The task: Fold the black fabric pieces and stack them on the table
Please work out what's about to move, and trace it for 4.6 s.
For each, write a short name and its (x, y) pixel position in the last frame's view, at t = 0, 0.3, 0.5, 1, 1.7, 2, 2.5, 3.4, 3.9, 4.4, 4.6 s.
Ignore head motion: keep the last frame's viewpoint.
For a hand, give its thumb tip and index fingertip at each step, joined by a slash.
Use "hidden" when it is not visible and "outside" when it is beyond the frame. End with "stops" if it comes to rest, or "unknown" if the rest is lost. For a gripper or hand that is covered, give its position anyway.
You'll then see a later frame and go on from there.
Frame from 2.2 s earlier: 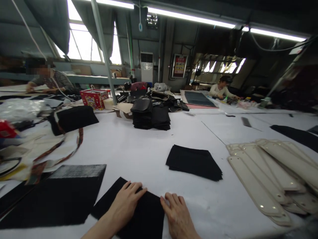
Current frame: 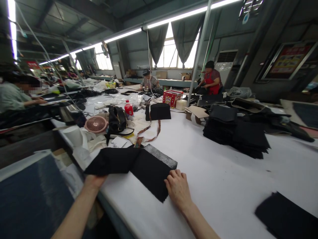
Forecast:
black fabric piece: (113, 161) (81, 163) (137, 191) outside outside outside (208, 235) (208, 234) outside outside outside
left hand: (101, 154)/(108, 152) (81, 154)/(89, 148) (151, 178)/(153, 177) outside/(212, 233) (201, 222)/(201, 213) (196, 212)/(202, 200) (196, 209)/(200, 197) (195, 207)/(196, 191) (196, 205)/(201, 198) (194, 213)/(204, 202) (197, 215)/(206, 205)
right hand: (166, 179)/(167, 183) (168, 180)/(167, 183) (185, 184)/(176, 187) (225, 221)/(227, 237) (205, 204)/(199, 198) (205, 211)/(197, 197) (204, 211)/(197, 197) (203, 212)/(197, 198) (208, 211)/(200, 199) (217, 225)/(208, 209) (219, 228)/(210, 212)

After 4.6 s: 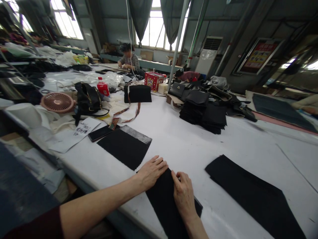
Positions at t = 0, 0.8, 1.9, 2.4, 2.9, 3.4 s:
black fabric piece: (168, 199) (169, 203) (171, 204) (173, 204) stops
left hand: (161, 175)/(169, 167) (168, 181)/(177, 175) (176, 192)/(188, 189) (181, 199)/(195, 196) (185, 204)/(198, 199) (185, 208)/(201, 205)
right hand: (177, 181)/(171, 171) (184, 189)/(178, 180) (196, 204)/(188, 194) (203, 212)/(194, 202) (208, 218)/(199, 210) (211, 227)/(202, 215)

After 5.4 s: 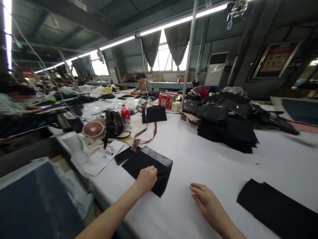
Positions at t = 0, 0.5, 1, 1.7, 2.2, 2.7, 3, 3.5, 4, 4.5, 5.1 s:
black fabric piece: (148, 169) (130, 158) (106, 164) outside (200, 232) (197, 225) (196, 224) (195, 223) (194, 226) (197, 226) (191, 215)
left hand: (155, 175)/(157, 176) (125, 157)/(127, 157) (117, 159)/(118, 156) (198, 232)/(200, 212) (187, 202)/(192, 191) (187, 200)/(191, 189) (187, 199)/(190, 188) (186, 198)/(186, 183) (186, 194)/(191, 187) (187, 201)/(194, 191) (189, 199)/(194, 190)
right hand: (194, 193)/(188, 188) (161, 175)/(162, 179) (166, 174)/(164, 179) (196, 199)/(197, 200) (197, 201)/(191, 191) (195, 203)/(188, 191) (194, 203)/(188, 191) (195, 204)/(189, 192) (193, 197)/(187, 186) (201, 208)/(194, 195) (203, 203)/(194, 194)

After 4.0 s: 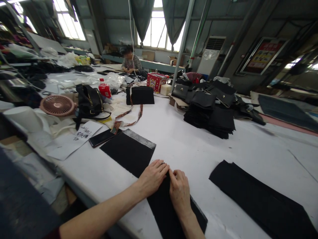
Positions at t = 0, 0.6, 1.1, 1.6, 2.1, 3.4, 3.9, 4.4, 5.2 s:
black fabric piece: (170, 202) (171, 201) (166, 190) (171, 205) (169, 206) (171, 205) (172, 205) (171, 205) (163, 182)
left hand: (165, 175)/(171, 169) (166, 181)/(174, 172) (168, 179)/(174, 171) (169, 181)/(177, 175) (173, 186)/(181, 180) (186, 206)/(197, 202) (190, 212)/(201, 207) (192, 219)/(206, 214) (193, 210)/(201, 209)
right hand: (172, 178)/(168, 168) (179, 187)/(173, 176) (180, 182)/(173, 175) (184, 189)/(177, 180) (189, 196)/(181, 187) (206, 221)/(197, 210) (208, 227)/(199, 218) (210, 231)/(202, 223) unknown

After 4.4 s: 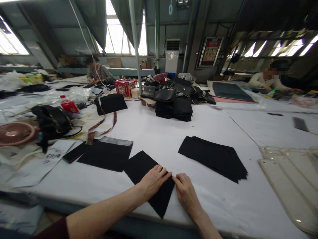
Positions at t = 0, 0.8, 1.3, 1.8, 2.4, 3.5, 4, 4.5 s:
black fabric piece: (150, 180) (143, 168) (138, 162) (169, 177) (209, 156) (216, 152) (197, 145) (197, 145)
left hand: (164, 181)/(173, 173) (167, 177)/(172, 173) (159, 164)/(159, 165) (160, 174)/(162, 173) (175, 146)/(173, 137) (195, 141)/(191, 130) (130, 152)/(130, 149) (117, 154)/(119, 156)

